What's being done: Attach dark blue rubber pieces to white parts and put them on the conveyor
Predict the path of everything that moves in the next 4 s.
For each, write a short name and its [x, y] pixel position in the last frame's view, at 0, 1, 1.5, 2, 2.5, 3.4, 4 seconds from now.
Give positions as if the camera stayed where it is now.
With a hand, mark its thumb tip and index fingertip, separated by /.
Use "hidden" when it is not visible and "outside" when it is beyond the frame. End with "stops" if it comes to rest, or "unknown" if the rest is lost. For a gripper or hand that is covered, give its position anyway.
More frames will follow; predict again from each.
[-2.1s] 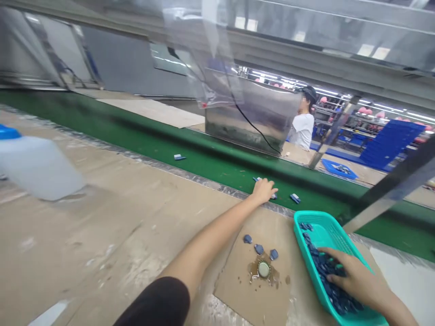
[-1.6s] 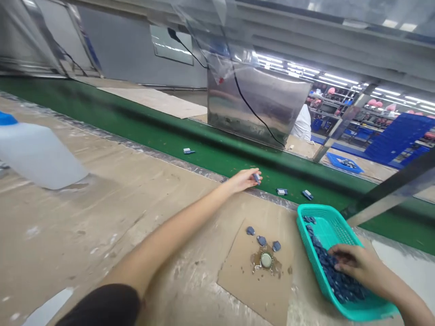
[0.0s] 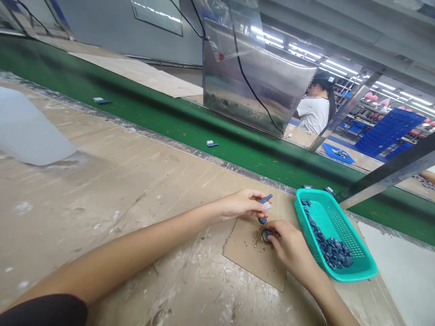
white part with blue top: [265, 203] [283, 226] [296, 222] [283, 150] [299, 162] stops
white part with blue top: [211, 143] [211, 143] [211, 143] [211, 143] [253, 155] [267, 216] [291, 244]
dark blue rubber piece: [269, 234] [282, 224] [289, 224] hidden hidden hidden hidden
dark blue rubber piece: hidden hidden hidden hidden hidden [280, 229] [289, 235]
left hand: [273, 211]/[273, 204] [279, 236]/[275, 222] [284, 231]/[276, 226] [265, 165]/[265, 165] [252, 158]/[251, 160] [275, 226]/[273, 217] [289, 252]/[281, 237]
right hand: [274, 235]/[265, 232] [286, 227]/[299, 226] [288, 228]/[295, 225] [307, 206]/[302, 206] [315, 210]/[313, 210] [281, 234]/[287, 229] [296, 245]/[305, 234]

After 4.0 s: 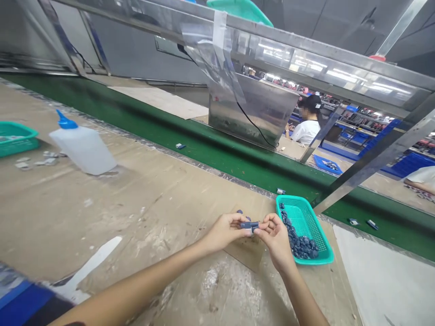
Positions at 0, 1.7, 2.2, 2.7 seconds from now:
white part with blue top: [248, 226] [263, 181] stops
white part with blue top: [180, 146] hidden hidden [233, 201]
right hand: [254, 229]/[265, 225] [292, 238]/[288, 231] [299, 232]/[298, 227] [273, 232]/[272, 230]

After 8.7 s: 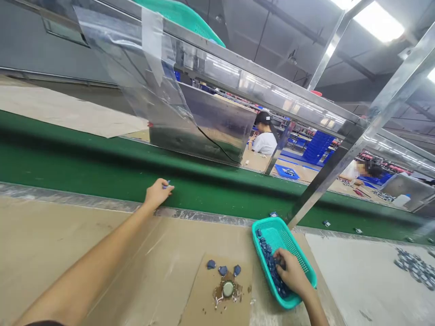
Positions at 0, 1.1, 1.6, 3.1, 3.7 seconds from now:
white part with blue top: hidden [195, 220] [207, 215] [228, 232] [241, 261]
dark blue rubber piece: hidden [276, 256] [255, 253] [232, 287] [238, 278]
right hand: [281, 267]/[274, 261] [278, 256]/[276, 249] [258, 255]/[258, 249] [239, 287]/[241, 294] [242, 281]/[253, 278]

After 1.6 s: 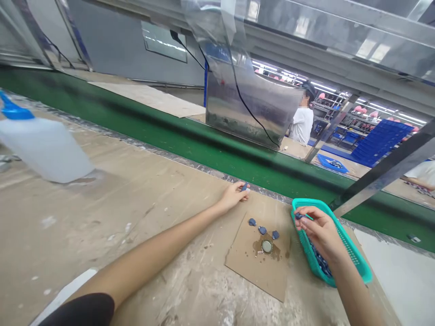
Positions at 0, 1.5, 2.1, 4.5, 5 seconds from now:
white part with blue top: [245, 187] [263, 204] [274, 231] [273, 181] [273, 181]
dark blue rubber piece: [298, 216] [271, 240] [280, 232] hidden hidden
left hand: [251, 192]/[249, 189] [264, 214]/[266, 208] [277, 242]/[280, 237] unknown
right hand: [302, 218]/[301, 215] [278, 243]/[281, 248] [285, 234]/[296, 237] [339, 258]/[334, 255] [376, 307]/[385, 289]

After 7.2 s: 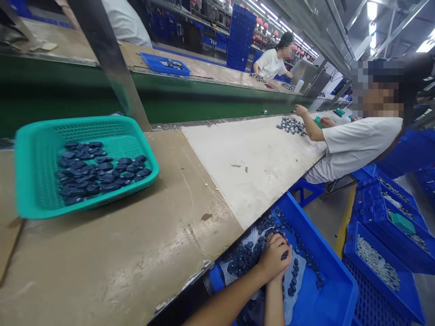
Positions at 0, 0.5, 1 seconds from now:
handful of dark blue rubber pieces: [283, 251] [263, 195] [87, 133]
left hand: [289, 251]/[293, 254] [277, 204]/[280, 205] [72, 123]/[61, 113]

